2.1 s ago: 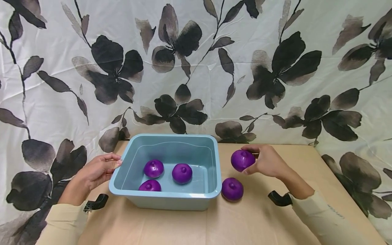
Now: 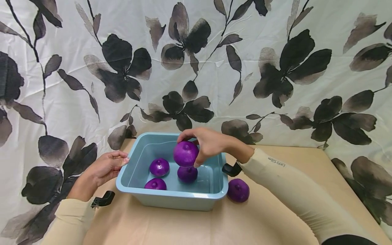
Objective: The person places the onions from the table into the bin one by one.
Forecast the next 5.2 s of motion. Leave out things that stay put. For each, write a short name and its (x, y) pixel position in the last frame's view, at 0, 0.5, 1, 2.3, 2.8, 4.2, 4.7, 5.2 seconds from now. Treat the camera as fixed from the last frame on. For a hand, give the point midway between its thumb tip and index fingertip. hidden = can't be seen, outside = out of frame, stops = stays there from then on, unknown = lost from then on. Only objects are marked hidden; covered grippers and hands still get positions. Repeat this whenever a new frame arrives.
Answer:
purple onion with pale underside: (186, 154) (172, 160) (174, 172) (202, 185) stops
purple onion: (238, 191) (238, 191) (238, 191) (238, 191) (236, 186) (240, 180) (242, 175) (237, 171)
right hand: (190, 156) (178, 164) (180, 176) (221, 151) (239, 183) (244, 185) (245, 179) (241, 174)

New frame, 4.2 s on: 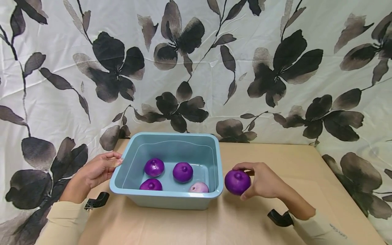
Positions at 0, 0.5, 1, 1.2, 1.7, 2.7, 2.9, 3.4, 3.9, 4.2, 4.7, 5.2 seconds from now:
purple onion: (237, 182) (239, 176) (234, 172) (229, 171) (208, 167) (166, 166) (163, 172) (165, 181) (167, 184) (172, 185) stops
right hand: (241, 186) (243, 180) (238, 176) (233, 174) (211, 170) (171, 169) (168, 174) (171, 183) (172, 187) (174, 185) (195, 188) (199, 191)

